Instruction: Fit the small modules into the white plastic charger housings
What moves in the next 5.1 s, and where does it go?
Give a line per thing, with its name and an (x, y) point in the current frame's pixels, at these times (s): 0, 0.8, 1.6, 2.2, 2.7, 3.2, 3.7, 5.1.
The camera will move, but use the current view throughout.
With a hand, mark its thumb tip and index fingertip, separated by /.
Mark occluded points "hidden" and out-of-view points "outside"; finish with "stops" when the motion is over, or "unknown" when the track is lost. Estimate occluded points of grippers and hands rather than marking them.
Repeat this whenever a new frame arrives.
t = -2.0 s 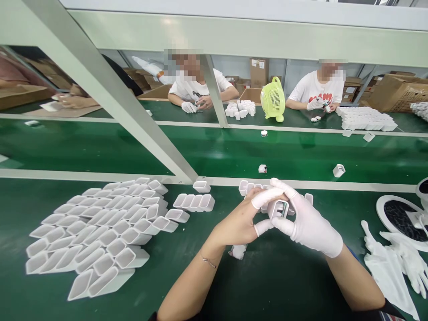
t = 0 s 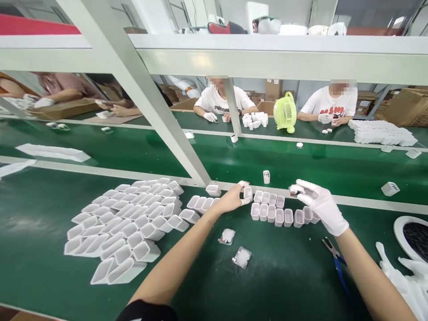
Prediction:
white plastic charger housing: (247, 193) (260, 220) (278, 227) (277, 218) (272, 212) (269, 194) (262, 170) (189, 259)
small white-topped circuit module: (295, 189) (277, 222) (282, 222) (279, 220) hidden hidden hidden hidden
left hand: (252, 200)/(252, 187) (266, 229)/(279, 206) (280, 239)/(285, 214) (277, 228)/(279, 201) (270, 210)/(271, 187) (262, 177)/(272, 178) (261, 163)/(264, 166) (189, 265)/(190, 253)
right hand: (296, 194)/(296, 181) (279, 233)/(274, 223) (272, 226)/(270, 212) (282, 229)/(273, 208) (307, 220)/(295, 194) (318, 194)/(321, 194) (293, 196)/(290, 193) (286, 198)/(283, 194)

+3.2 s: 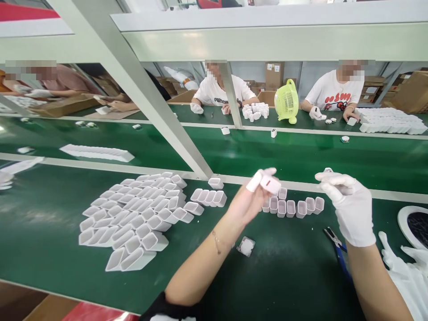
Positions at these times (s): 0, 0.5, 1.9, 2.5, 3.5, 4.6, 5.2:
white plastic charger housing: (270, 185) (263, 161) (194, 247) (258, 193) (265, 192) stops
white plastic charger housing: hidden hidden hidden hidden (221, 241) (238, 277) (241, 278)
small white-topped circuit module: (246, 246) (246, 246) (246, 246) (246, 246) (246, 249) (247, 283) (248, 281)
left hand: (263, 168)/(274, 169) (262, 154)/(265, 157) (195, 252)/(195, 242) (250, 178)/(260, 184) (232, 247)/(229, 227) (233, 284)/(247, 258) (244, 286)/(253, 260)
right hand: (321, 184)/(325, 185) (295, 186)/(292, 184) (288, 189)/(285, 185) (290, 188)/(287, 194) (243, 238)/(247, 219) (252, 292)/(250, 292) (247, 300)/(243, 271)

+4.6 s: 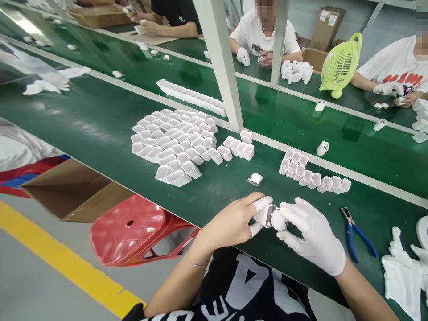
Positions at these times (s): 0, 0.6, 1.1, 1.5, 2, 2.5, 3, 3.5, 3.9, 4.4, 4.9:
white plastic charger housing: (263, 215) (268, 216) (277, 217) (280, 217) (273, 213) (271, 216) (279, 217) (278, 222) (270, 213) (268, 214) (266, 212)
blue-handled pliers: (353, 228) (353, 228) (353, 228) (353, 228) (353, 228) (353, 228) (352, 234) (332, 249) (297, 238) (298, 238) (294, 229)
left hand: (259, 218)/(273, 204) (270, 223)/(280, 207) (281, 229)/(289, 208) (282, 224)/(290, 206) (276, 223)/(285, 204) (269, 222)/(278, 205) (290, 224)/(290, 212) (288, 220)/(296, 210) (275, 208)/(290, 203) (270, 208)/(283, 206) (266, 206)/(271, 209)
right hand: (281, 227)/(278, 227) (275, 231)/(271, 211) (277, 219)/(271, 198) (293, 208)/(277, 191) (283, 219)/(278, 224) (310, 220)/(310, 216) (346, 242)/(338, 240) (322, 255)/(314, 259) (305, 252)/(302, 277) (301, 244)/(291, 259) (293, 233)/(298, 254)

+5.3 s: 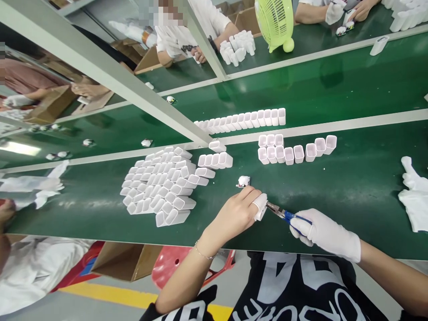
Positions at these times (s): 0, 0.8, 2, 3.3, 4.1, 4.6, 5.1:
white plastic charger housing: (260, 209) (271, 219) hidden (250, 203) stops
small white-topped circuit module: (263, 210) (285, 198) (287, 197) (287, 197) (287, 197) (285, 216) (286, 230)
blue-handled pliers: (288, 216) (314, 206) (350, 184) stops
row of white charger housings: (239, 121) (239, 121) (272, 112) (274, 125) (289, 136) stops
white plastic charger housing: hidden hidden hidden hidden (246, 233) (255, 232) (267, 239)
left hand: (253, 204)/(261, 203) (279, 226)/(279, 220) (280, 120)/(278, 104) (266, 132)/(266, 127) (250, 242)/(243, 216) (246, 237)/(271, 217) (254, 248)/(287, 232)
right hand: (289, 219)/(299, 239) (318, 213)/(318, 214) (308, 116)/(309, 99) unknown

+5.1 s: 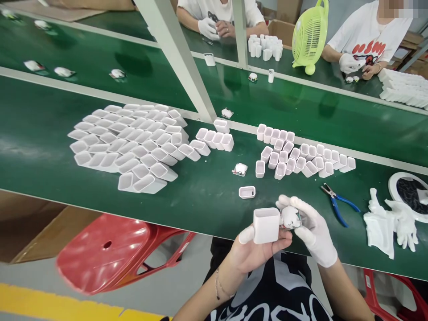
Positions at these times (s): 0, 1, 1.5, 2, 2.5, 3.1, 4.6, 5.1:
small white-topped circuit module: (290, 218) (299, 230) (299, 229) (300, 232) (296, 228) (301, 211) hidden hidden
white plastic charger housing: (266, 225) (287, 218) (287, 220) (289, 221) (295, 222) (308, 210) (296, 93) (296, 93)
small white-topped circuit module: (227, 113) (227, 113) (227, 113) (227, 113) (227, 113) (227, 113) (333, 123) (313, 131)
left hand: (256, 229)/(283, 224) (290, 243)/(292, 211) (288, 242)/(293, 214) (286, 240)/(294, 214) (291, 238)/(295, 219) (290, 217)/(301, 204) (259, 125)/(267, 109) (255, 135)/(259, 129)
right hand: (298, 229)/(294, 199) (298, 247)/(299, 228) (304, 247)/(300, 225) (306, 249)/(306, 224) (291, 233)/(274, 206) (287, 219)/(280, 199) (335, 120)/(332, 120) (318, 125)/(317, 123)

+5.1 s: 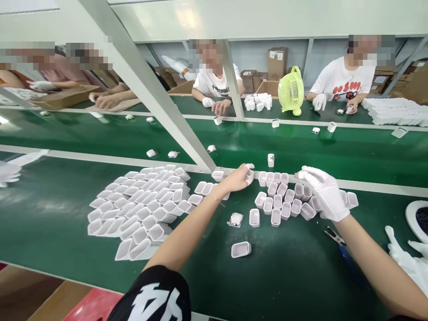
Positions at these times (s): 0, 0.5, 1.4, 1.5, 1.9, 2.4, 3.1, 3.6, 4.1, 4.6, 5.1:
small white-topped circuit module: (301, 176) (302, 206) (295, 223) (293, 224) (293, 220) (291, 223) (291, 225) (286, 230) (287, 231) (274, 219) hidden
white plastic charger housing: (249, 176) (273, 201) (279, 220) (280, 221) (288, 222) (287, 228) (286, 227) (283, 230) (282, 233) (272, 219) hidden
left hand: (250, 181)/(254, 173) (271, 212)/(283, 188) (280, 230)/(294, 206) (282, 231)/(294, 208) (292, 238)/(300, 210) (292, 239)/(297, 216) (291, 246)/(296, 219) (288, 254)/(296, 222) (288, 257)/(294, 229) (277, 235)/(283, 209) unknown
right hand: (301, 172)/(303, 167) (299, 217)/(297, 202) (299, 234)/(290, 225) (297, 235)/(288, 224) (291, 227)/(279, 193) (276, 227)/(277, 211) (276, 229)/(268, 198) (285, 233)/(283, 197) (287, 230)/(273, 208) (315, 203)/(307, 209) (291, 158)/(288, 149)

